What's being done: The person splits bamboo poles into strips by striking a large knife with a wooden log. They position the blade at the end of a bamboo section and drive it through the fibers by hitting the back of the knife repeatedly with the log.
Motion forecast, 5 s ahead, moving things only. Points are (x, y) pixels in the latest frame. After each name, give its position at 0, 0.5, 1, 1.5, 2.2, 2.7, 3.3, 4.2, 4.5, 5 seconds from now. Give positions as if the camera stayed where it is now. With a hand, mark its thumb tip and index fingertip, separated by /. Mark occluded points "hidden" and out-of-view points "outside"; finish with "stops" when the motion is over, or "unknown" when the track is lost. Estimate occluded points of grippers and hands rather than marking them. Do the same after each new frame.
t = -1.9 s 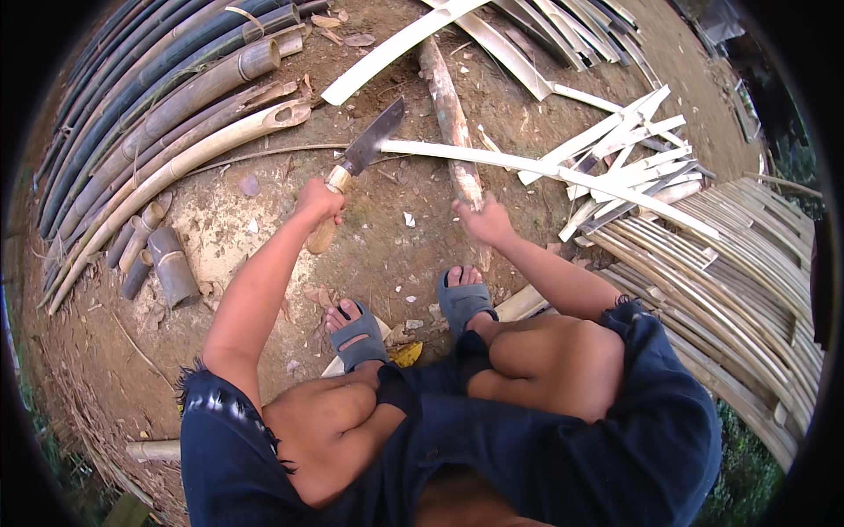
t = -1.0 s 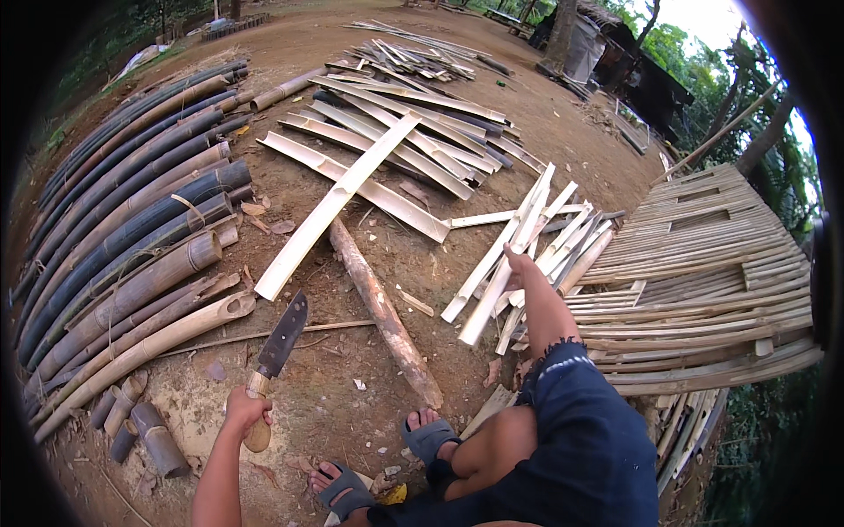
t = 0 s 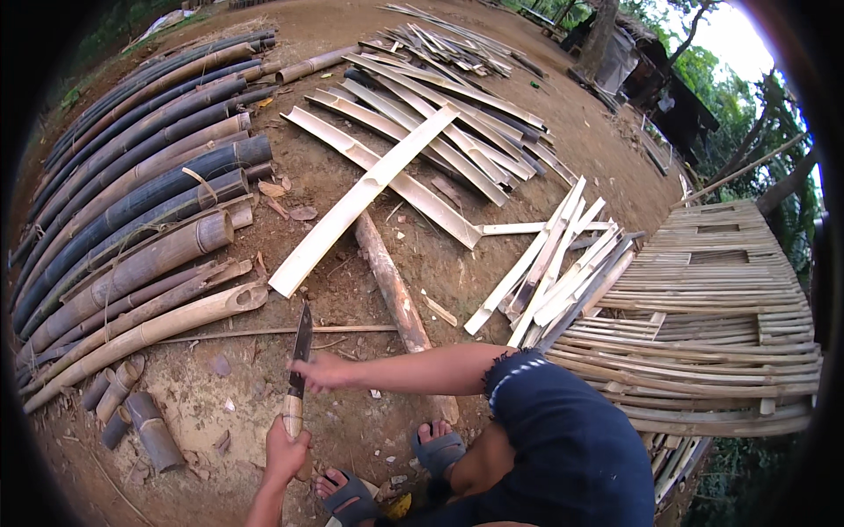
large knife with wooden handle: (295, 391) (320, 368) (328, 369) (323, 369) (317, 361) (315, 353) (295, 370) (234, 415) (205, 397) (224, 388)
wide split bamboo section with dark outer skin: (365, 191) (365, 191) (365, 191) (365, 191) (365, 191) (365, 191) (365, 191) (378, 234) (369, 236) (370, 261)
left hand: (306, 434)/(296, 427) (333, 422)/(305, 400) (335, 423)/(310, 405) (331, 415)/(306, 402) (326, 405)/(299, 394) (322, 399)/(293, 389) (300, 421)/(271, 403) (256, 453)/(251, 443) (229, 432)/(225, 424) (250, 428)/(246, 420)
right hand: (286, 363)/(307, 381) (306, 377)/(302, 392) (310, 379)/(311, 399) (306, 400)/(301, 410) (318, 394)/(323, 393) (320, 389)/(321, 385) (339, 257)/(347, 271) (356, 278)/(356, 271) (355, 270)/(351, 268) (361, 284)/(367, 289)

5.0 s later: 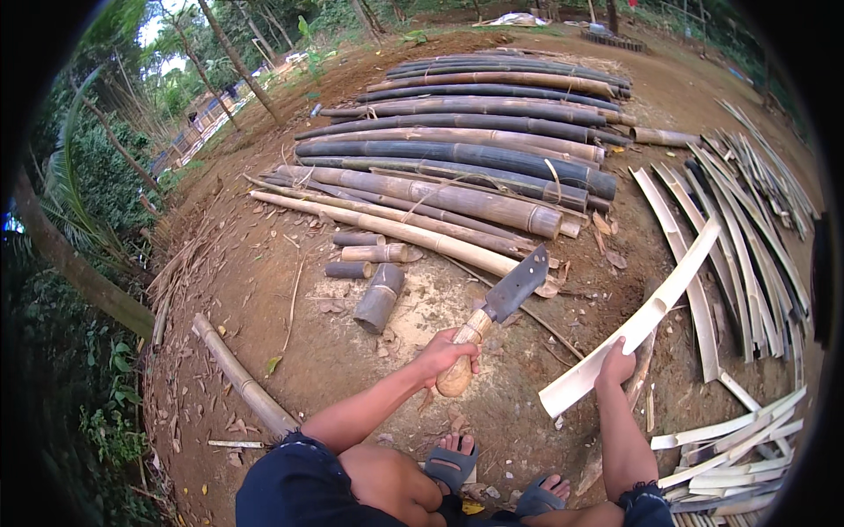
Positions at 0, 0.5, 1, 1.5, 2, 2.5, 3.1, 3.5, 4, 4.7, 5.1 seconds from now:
large knife with wooden handle: (488, 314) (486, 294) (425, 148) hidden hidden hidden hidden hidden hidden hidden hidden
wide split bamboo section with dark outer skin: (646, 320) (678, 205) (620, 161) (631, 132) (636, 131) (634, 132) (739, 96) (712, 140) (722, 58) hidden hidden
left hand: (478, 351)/(478, 345) (475, 336)/(477, 327) (438, 225)/(438, 203) unknown
right hand: (622, 338)/(622, 347) (648, 284)/(654, 286) (615, 294)/(619, 282) (615, 304)/(617, 294) (617, 307)/(619, 296) (616, 310)/(618, 299) (633, 321)/(638, 295) unknown

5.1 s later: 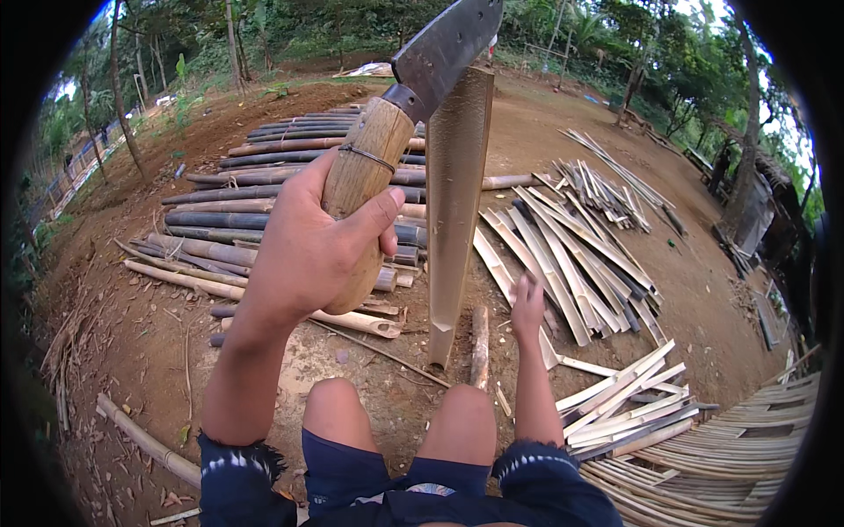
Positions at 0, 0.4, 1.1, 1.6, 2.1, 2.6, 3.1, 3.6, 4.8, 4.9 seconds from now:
large knife with wooden handle: (401, 101) (449, 101) (451, 95) (476, 90) (452, 134) (456, 208) (442, 227) (454, 269) (450, 299) (448, 301)
wooden log mallet: (480, 362) (480, 362) (573, 293) hidden (677, 95) (567, 195) (671, 150) (562, 290) (609, 260) (609, 260)
wide split bamboo section with dark outer skin: (452, 224) (491, 223) (484, 216) (490, 222) (465, 238) (467, 238) (469, 244) (485, 251) (462, 271) (456, 270)
left hand: (403, 192)/(395, 179) (437, 196)/(424, 175) (441, 186)/(430, 167) (458, 176)/(446, 164) (426, 205)/(422, 196) (422, 262)/(415, 248) (405, 272)/(411, 254) (418, 298)/(417, 285) (422, 326)/(421, 310) (422, 327)/(421, 311)
right hand: (521, 278)/(527, 274) (471, 418)/(491, 423) (542, 356)/(560, 351) unknown

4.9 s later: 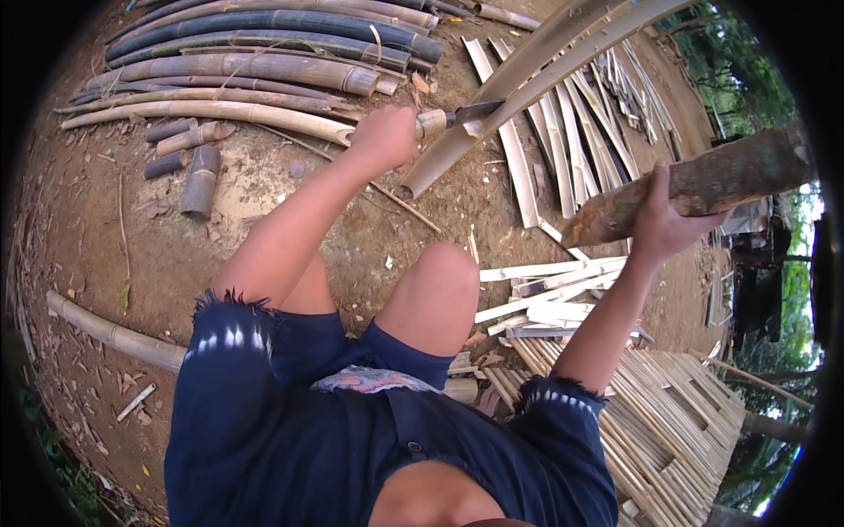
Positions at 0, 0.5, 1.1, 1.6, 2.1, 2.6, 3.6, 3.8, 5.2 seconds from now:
large knife with wooden handle: (448, 119) (420, 151) (422, 154) (406, 160) (411, 171) (409, 173) (386, 192) (383, 192) (354, 195)
wooden log mallet: (699, 187) (494, 189) (485, 192) (544, 159) (478, 216) (552, 170) (457, 244) stops
wide split bamboo section with dark outer skin: (498, 86) (528, 63) (531, 67) (515, 75) (530, 100) (540, 99) (459, 113) stops
narrow pale bamboo slat: hidden (558, 68) (552, 80) (536, 89) (547, 118) (557, 116) (498, 281) (503, 284) (567, 277)
left hand: (407, 143)/(408, 123) (391, 175)/(390, 159) (393, 179)/(396, 154) (384, 183)/(390, 169) (384, 190)/(386, 172) (386, 193)/(386, 175) (360, 213)/(359, 210) (360, 211)/(359, 205) (336, 224)/(338, 215)
right hand: (660, 156)/(723, 189) (480, 218)/(520, 181) (462, 210)/(498, 196) (502, 193)/(538, 186) (458, 229)/(488, 216) (507, 199)/(544, 197) (479, 267)/(473, 278) (496, 270)/(489, 275) (488, 204)/(494, 200)

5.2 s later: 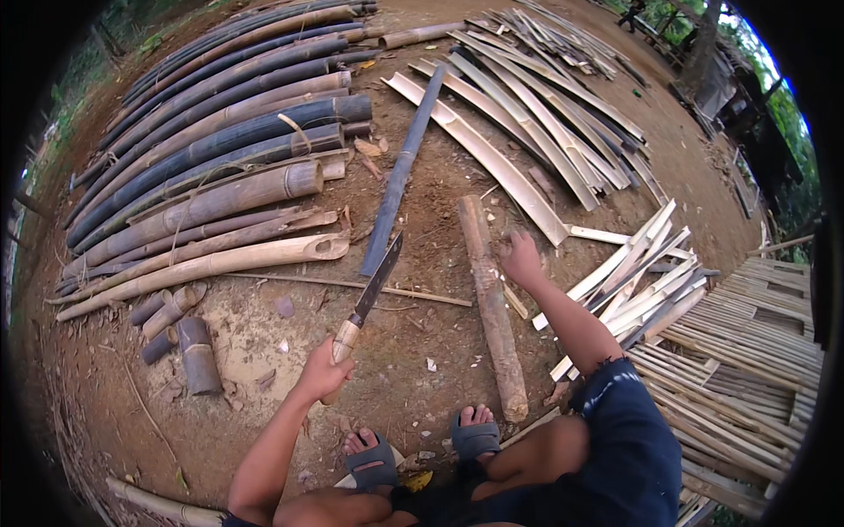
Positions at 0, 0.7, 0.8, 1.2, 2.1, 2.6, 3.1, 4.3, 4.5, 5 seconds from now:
large knife with wooden handle: (356, 320) (322, 332) (323, 331) (297, 322) hidden hidden hidden hidden hidden hidden
wide split bamboo section with dark outer skin: (404, 161) (408, 156) (410, 152) (430, 178) (653, 57) hidden outside outside stops
left hand: (353, 362)/(351, 350) (328, 376)/(322, 365) (328, 376)/(323, 365) (309, 380)/(304, 361) unknown
right hand: (505, 249)/(509, 241) (382, 252)/(379, 249) (384, 247)/(379, 242) (398, 222)/(386, 214) unknown

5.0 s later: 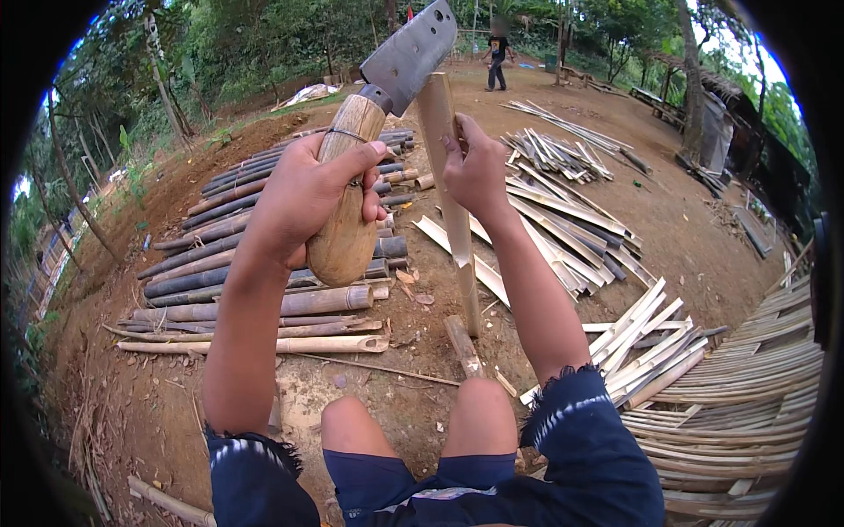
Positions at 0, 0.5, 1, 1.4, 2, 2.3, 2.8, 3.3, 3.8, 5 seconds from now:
large knife with wooden handle: (374, 99) (369, 102) (369, 98) (376, 85) (389, 89) (395, 88) (414, 89) (405, 94) (411, 90) (481, 92)
wide split bamboo section with dark outer skin: (455, 221) (456, 221) (457, 224) (456, 222) (457, 221) (453, 216) (460, 212) (457, 216) (465, 217) (473, 271)
left hand: (383, 145)/(371, 165) (378, 149)/(364, 165) (372, 137)/(372, 152) (384, 128)/(382, 140) (401, 129)/(387, 155) (417, 132)/(405, 149) (428, 148)/(418, 151) (425, 146)/(416, 153) (432, 139)/(419, 157) (496, 156)/(465, 153)
right hand: (448, 139)/(453, 119) (447, 138)/(450, 121) (442, 136)/(446, 118) (446, 136)/(447, 121) (447, 132)/(450, 118) (454, 132)/(457, 119) (465, 129)/(468, 116) (462, 130)/(467, 119) (469, 131)/(474, 120) (481, 133)/(488, 122)

